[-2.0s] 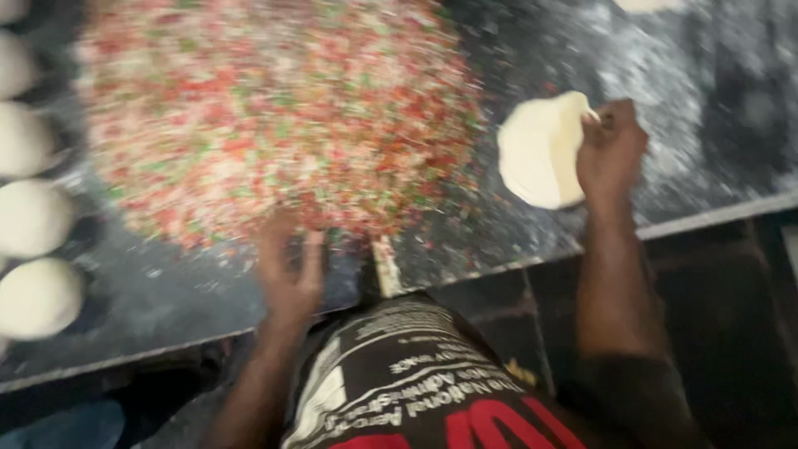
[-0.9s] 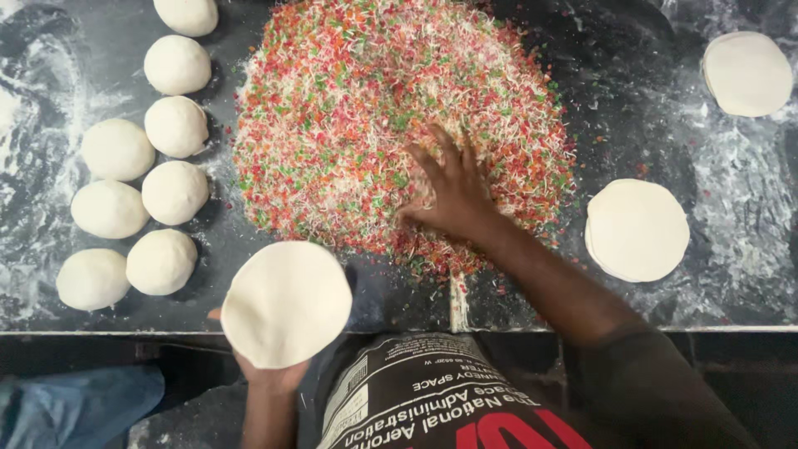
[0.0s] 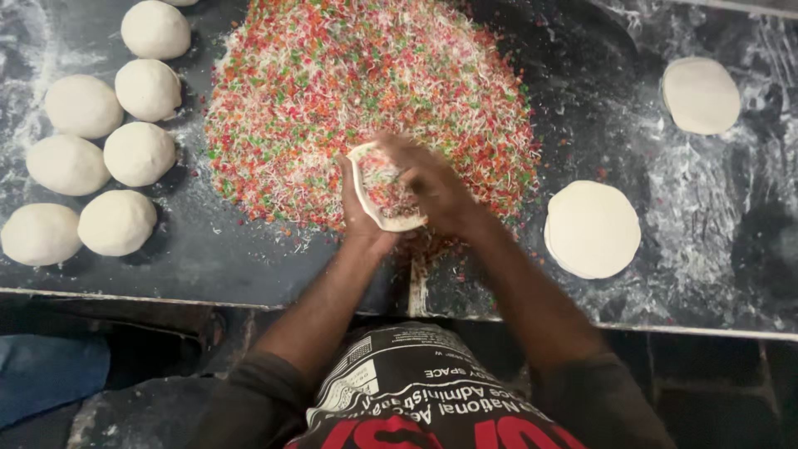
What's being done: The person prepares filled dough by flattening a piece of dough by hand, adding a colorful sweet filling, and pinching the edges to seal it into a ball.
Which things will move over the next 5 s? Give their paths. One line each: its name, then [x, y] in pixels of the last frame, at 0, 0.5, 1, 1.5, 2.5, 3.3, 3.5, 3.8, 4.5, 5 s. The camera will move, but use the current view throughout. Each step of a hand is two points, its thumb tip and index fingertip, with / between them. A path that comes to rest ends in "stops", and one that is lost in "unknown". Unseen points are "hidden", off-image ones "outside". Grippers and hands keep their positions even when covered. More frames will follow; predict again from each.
white dough piece: [384, 190] [420, 215] [414, 210] [446, 212] [444, 251] [266, 271] [262, 269] [255, 261] [203, 70] [111, 63]
handful of colorful filling: [388, 185] [413, 210] hidden hidden hidden hidden hidden hidden hidden hidden
left hand: [331, 152]/[382, 134] [398, 173]/[429, 175] [395, 174]/[414, 176] [415, 170]/[435, 177] [455, 222]/[464, 209] [292, 262]/[275, 248] [266, 249]/[257, 240] [272, 249]/[259, 241] [312, 261]/[284, 233] [319, 261]/[307, 256]
right hand: [394, 184]/[382, 143] [424, 184]/[426, 180] [419, 222]/[429, 191] [457, 210]/[449, 190] [448, 230]/[437, 203] [288, 278]/[286, 250] [271, 249]/[276, 238] [300, 271]/[268, 267] [252, 95]/[254, 39] [272, 167]/[252, 158]

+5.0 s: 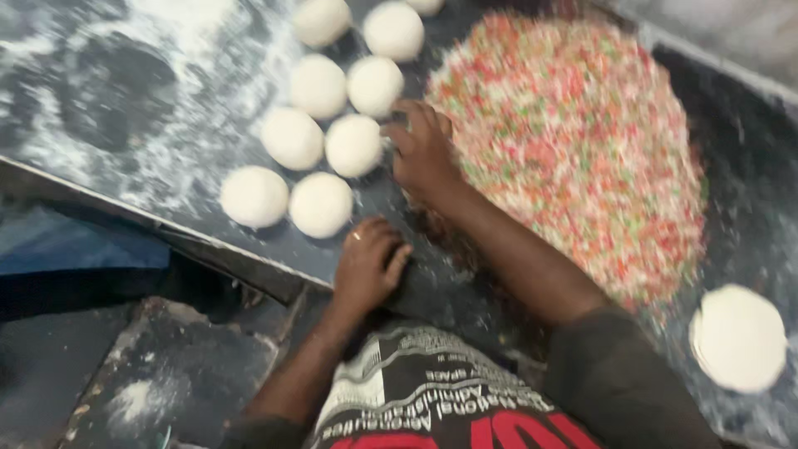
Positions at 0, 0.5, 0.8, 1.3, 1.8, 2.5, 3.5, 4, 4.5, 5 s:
white dough piece: [739, 338] [723, 328] [673, 322] [671, 320] [561, 246] [384, 266] [521, 214] [554, 244] [565, 249] [575, 276]
handful of colorful filling: hidden hidden hidden hidden hidden hidden [507, 216] [537, 230] hidden hidden
left hand: [408, 250]/[398, 241] [409, 233]/[403, 215] [484, 250]/[489, 239] [485, 265]/[489, 258] [476, 217]/[504, 213] [338, 238]/[374, 230] [480, 177]/[531, 184] [512, 197]/[555, 206] [534, 221]/[547, 214] [543, 229]/[567, 249]
right hand: [401, 151]/[388, 137] [738, 331]/[750, 330] [704, 332]/[718, 345] [718, 324]/[724, 329] [576, 274]/[577, 248] [491, 204]/[516, 161] [496, 221]/[518, 178] [559, 243]/[577, 223] [574, 246]/[578, 222] [580, 271]/[582, 250]

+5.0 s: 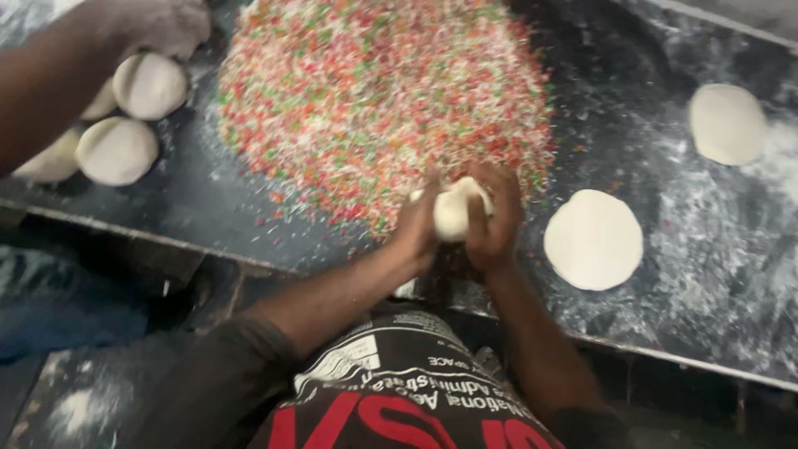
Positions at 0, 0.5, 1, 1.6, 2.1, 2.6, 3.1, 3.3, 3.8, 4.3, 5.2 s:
white dough piece: [456, 210] [494, 217] [481, 214] [352, 229] [265, 189] [248, 189] outside [218, 24] stops
white dough piece: [594, 239] [594, 239] [594, 239] [594, 239] [594, 239] [594, 239] [594, 239] [594, 239] [594, 239] [652, 258] [568, 217]
left hand: [433, 170]/[466, 188] [484, 183]/[501, 194] [468, 187]/[481, 187] [350, 189]/[367, 188] [260, 184]/[251, 171] [202, 159]/[223, 148] [322, 203]/[292, 168] [313, 206]/[285, 174] [431, 201]/[432, 136] [482, 214]/[493, 170] [461, 196]/[496, 197]
right hand: [466, 204]/[469, 184] [497, 210]/[489, 180] [495, 204]/[494, 168] [339, 208]/[333, 178] [273, 218]/[249, 196] [307, 177]/[301, 155] [228, 23]/outside [289, 124]/[291, 104] [564, 215]/[576, 205] [685, 281]/[711, 281] [560, 226]/[571, 216]

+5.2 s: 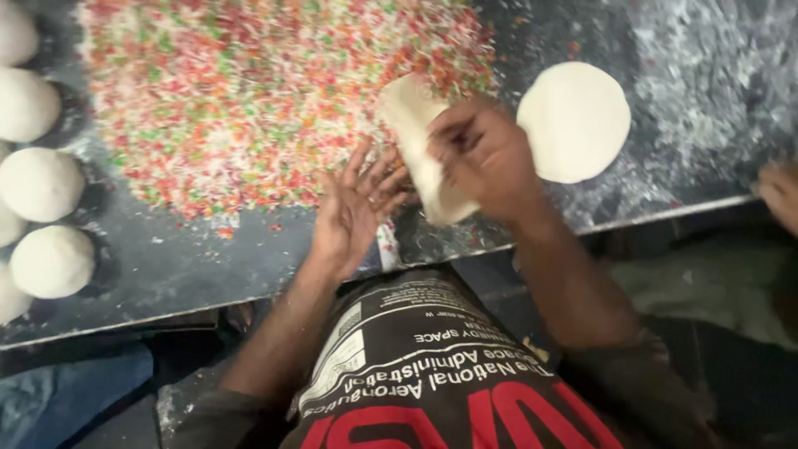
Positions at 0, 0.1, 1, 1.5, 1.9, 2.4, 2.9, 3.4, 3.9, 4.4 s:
white dough piece: [424, 147] [318, 198] [311, 212] [275, 158] [341, 171] [329, 170] [361, 179] [369, 171] [341, 208] [291, 230]
handful of colorful filling: hidden hidden [330, 80] [270, 151] [327, 179] hidden hidden hidden hidden hidden
left hand: [318, 174]/[372, 145] [262, 190]/[318, 154] [243, 203]/[292, 177] [203, 144]/[247, 106] [315, 147]/[339, 139] [302, 140]/[318, 125] [313, 138]/[355, 136] [357, 149]/[374, 131] [340, 164]/[375, 147] [276, 192]/[295, 167]
right hand: [443, 148]/[449, 130] [399, 149]/[403, 138] [312, 106]/[307, 47] [332, 134]/[314, 89] [327, 152]/[347, 146] [321, 190]/[326, 154] [339, 180]/[339, 152] [357, 171]/[346, 139] [322, 204]/[289, 166] [254, 252]/[247, 212]

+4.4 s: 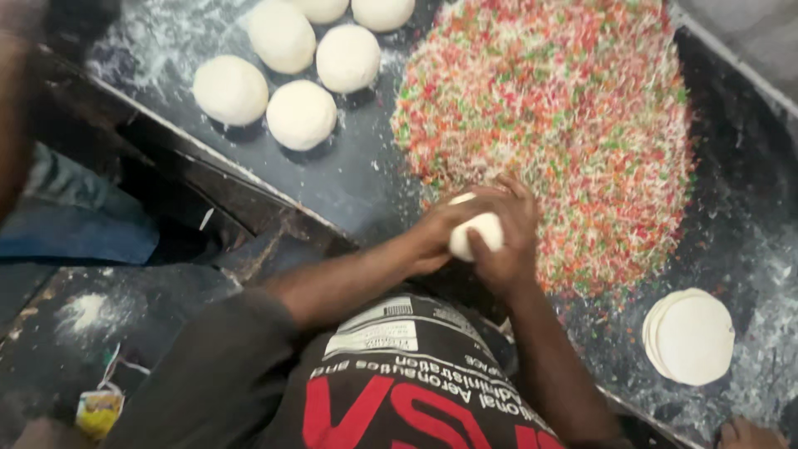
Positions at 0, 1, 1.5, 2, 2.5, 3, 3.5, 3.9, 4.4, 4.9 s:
white dough piece: [475, 231] [363, 188] [360, 190] [365, 171] outside outside hidden hidden hidden hidden
white dough piece: [694, 337] [694, 337] [694, 337] [694, 337] [694, 337] [694, 337] [711, 344] [700, 324] [418, 172] [423, 204]
left hand: [487, 199]/[499, 194] [377, 178]/[365, 171] [374, 182]/[361, 175] [351, 168]/[356, 137] [400, 216]/[394, 201] [381, 187]/[374, 181] [438, 182]/[436, 186] [490, 234]/[492, 231] [382, 154]/[425, 148] [368, 168]/[410, 168]
right hand: [464, 226]/[474, 196] [384, 242]/[355, 189] [376, 234]/[355, 189] [431, 190]/[420, 170] outside [457, 117]/[461, 106] [732, 367]/[757, 378] [725, 339]/[739, 347] [526, 179]/[567, 145] [503, 193]/[505, 133]

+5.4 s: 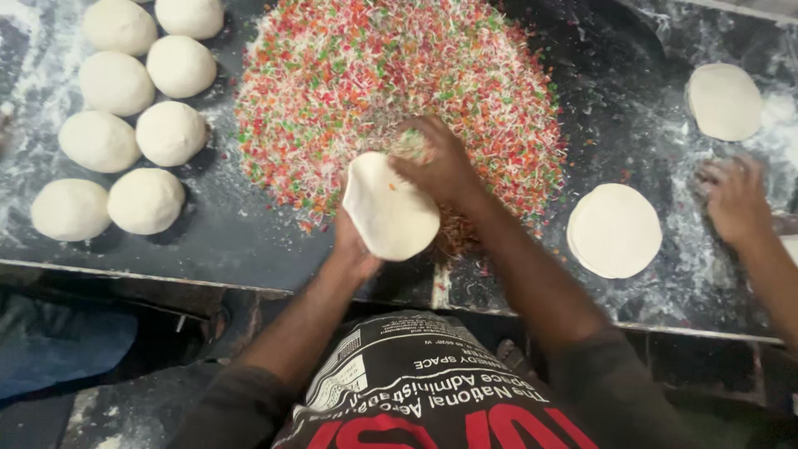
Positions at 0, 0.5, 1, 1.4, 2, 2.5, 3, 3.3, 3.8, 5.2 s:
white dough piece: [389, 208] [396, 184] [428, 212] [446, 208] [444, 218] [453, 205] [473, 218] [422, 229] [293, 241] [307, 80]
handful of colorful filling: [410, 147] [397, 176] [423, 198] hidden hidden hidden hidden hidden hidden hidden
left hand: [337, 173]/[388, 163] [354, 149]/[399, 139] [398, 175]/[417, 171] [410, 166]/[430, 171] [429, 183]/[445, 183] [442, 179]/[466, 173] [461, 177]/[478, 174] [420, 193]/[439, 192] [319, 229]/[302, 218] [309, 242]/[255, 186]
right hand: [387, 169]/[393, 136] [420, 223]/[447, 164] [432, 208]/[438, 177] [461, 187]/[453, 183] [446, 191]/[430, 176] [439, 219]/[453, 164] [465, 212]/[457, 173] [405, 242]/[413, 198] [299, 243]/[293, 225] [312, 111]/[333, 47]

